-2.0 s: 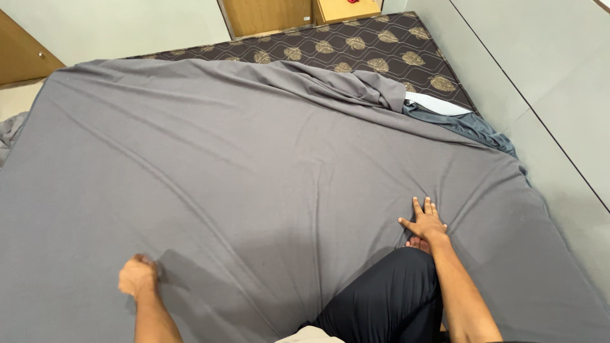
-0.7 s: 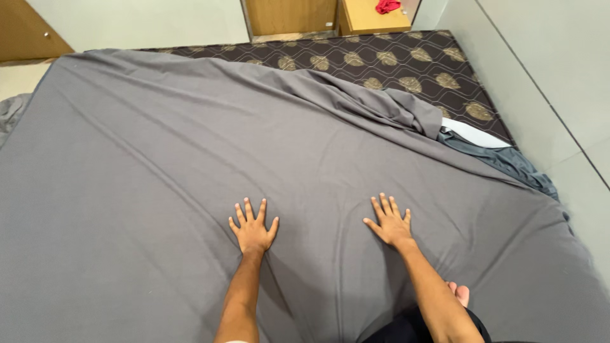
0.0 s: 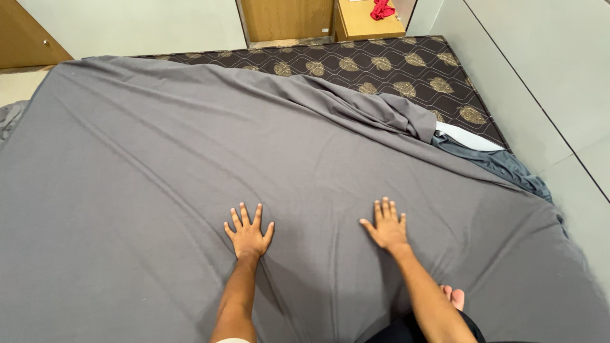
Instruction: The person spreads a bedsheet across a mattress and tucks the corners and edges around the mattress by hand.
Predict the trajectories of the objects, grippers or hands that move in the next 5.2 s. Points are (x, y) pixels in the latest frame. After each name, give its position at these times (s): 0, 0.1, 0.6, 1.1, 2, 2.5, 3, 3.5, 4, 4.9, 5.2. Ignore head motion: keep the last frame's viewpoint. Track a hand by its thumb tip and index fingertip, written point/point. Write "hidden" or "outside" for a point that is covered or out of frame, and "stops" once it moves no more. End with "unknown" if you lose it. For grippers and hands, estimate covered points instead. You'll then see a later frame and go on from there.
grey fitted bedsheet: (286, 195) (288, 195) (289, 196) (289, 197) (293, 195) (293, 194) (297, 194) (301, 192) (301, 193) (293, 188) (293, 188)
right hand: (363, 221)/(378, 201) (346, 230)/(356, 205) (356, 219)/(365, 198) (325, 241)/(325, 215) (337, 229)/(337, 206) (364, 201)/(380, 184) (351, 213)/(354, 191) (363, 203)/(379, 182) (359, 206)/(370, 183) stops

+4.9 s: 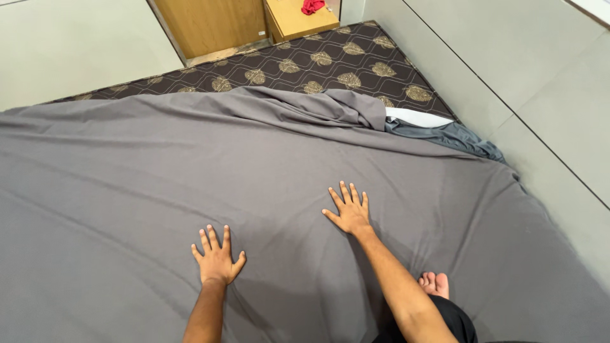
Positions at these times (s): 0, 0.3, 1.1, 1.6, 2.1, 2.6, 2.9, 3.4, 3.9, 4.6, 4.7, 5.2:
grey fitted bedsheet: (261, 213) (261, 213) (261, 213) (261, 213) (261, 213) (261, 213) (261, 213) (261, 213) (278, 205) (277, 202) (274, 201) (270, 187)
left hand: (242, 253)/(225, 226) (242, 252)/(224, 226) (248, 250)/(229, 224) (252, 242)/(233, 218) (250, 244)/(233, 220) (241, 253)/(223, 227) (239, 247)/(221, 223) (259, 229)/(246, 221) (321, 181)/(324, 155) (331, 184)/(329, 152) (335, 181)/(333, 149) (344, 171)/(339, 147)
right hand: (323, 213)/(331, 188) (323, 212)/(331, 187) (328, 206)/(336, 185) (333, 208)/(335, 185) (334, 202)/(338, 192) (344, 192)/(351, 181) (351, 207)/(352, 184) (377, 207)/(379, 183) (381, 177)/(390, 157) (387, 176)/(395, 156) (391, 174)/(398, 154) (398, 170)/(402, 154)

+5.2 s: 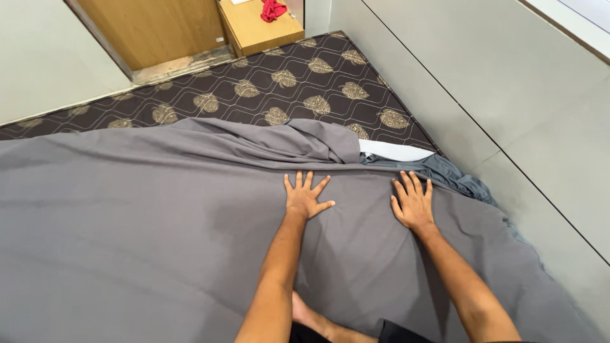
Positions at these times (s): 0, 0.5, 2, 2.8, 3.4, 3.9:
grey fitted bedsheet: (253, 233) (265, 222) (264, 217) (267, 208) stops
right hand: (393, 198)/(396, 180) (379, 164)/(384, 158) (357, 139)/(347, 135) (353, 166)/(361, 145) (344, 139)/(356, 124) (358, 175)/(363, 156)

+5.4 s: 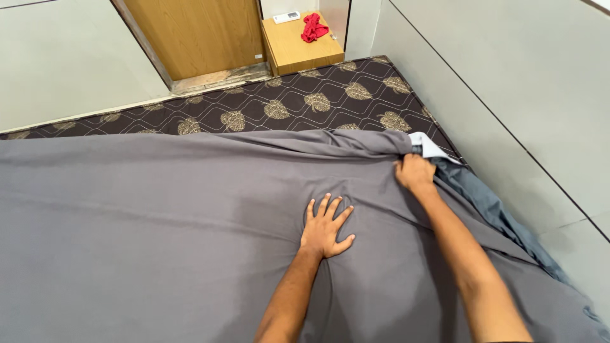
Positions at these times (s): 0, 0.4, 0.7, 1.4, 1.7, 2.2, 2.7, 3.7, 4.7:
right hand: (397, 162)/(409, 159) (381, 188)/(396, 181) (384, 175)/(396, 169) (375, 197)/(376, 177) (380, 181)/(377, 167) (384, 168)/(382, 156) (383, 226)/(387, 203) (404, 199)/(417, 180) (447, 192)/(459, 179)

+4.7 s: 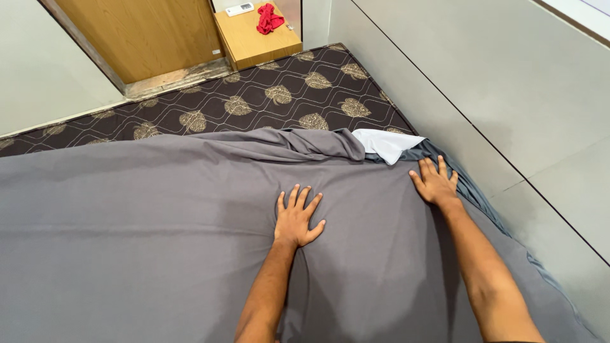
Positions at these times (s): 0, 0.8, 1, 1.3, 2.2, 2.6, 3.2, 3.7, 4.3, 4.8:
grey fitted bedsheet: (259, 240) (255, 241) (255, 240) (256, 241) (257, 241) (256, 241) (256, 240) (256, 240) (133, 313) (133, 313)
left hand: (323, 222)/(319, 194) (323, 223)/(319, 194) (323, 222)/(319, 193) (323, 222)/(319, 194) (323, 222)/(320, 194) (323, 222)/(320, 193) (323, 222)/(320, 194) (322, 224)/(321, 194) (325, 206)/(319, 180) (234, 303)/(217, 272)
right hand: (411, 173)/(422, 160) (359, 198)/(368, 175) (360, 196)/(369, 175) (361, 197)/(369, 176) (362, 197)/(369, 177) (362, 197)/(368, 178) (362, 197)/(368, 178) (362, 199)/(369, 180) (394, 265)/(412, 234) (422, 249)/(440, 218)

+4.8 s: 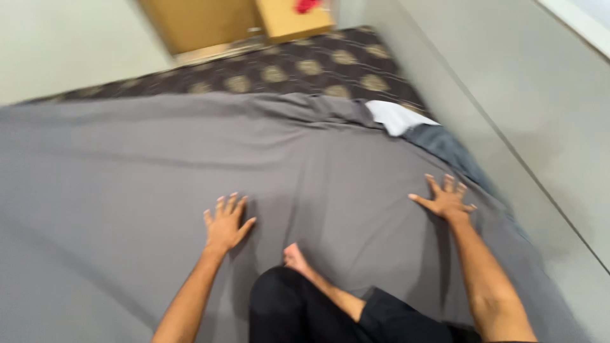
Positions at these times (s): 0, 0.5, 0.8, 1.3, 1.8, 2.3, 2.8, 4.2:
grey fitted bedsheet: (253, 210) (253, 210) (253, 210) (253, 210) (253, 210) (253, 210) (253, 210) (163, 237)
left hand: (254, 221)/(242, 197) outside outside outside outside outside outside outside
right hand: (411, 198)/(430, 176) (235, 236)/(228, 215) (224, 242)/(220, 222) outside/(85, 327) outside outside/(64, 329) (70, 290)/(75, 283) (342, 151)/(331, 139)

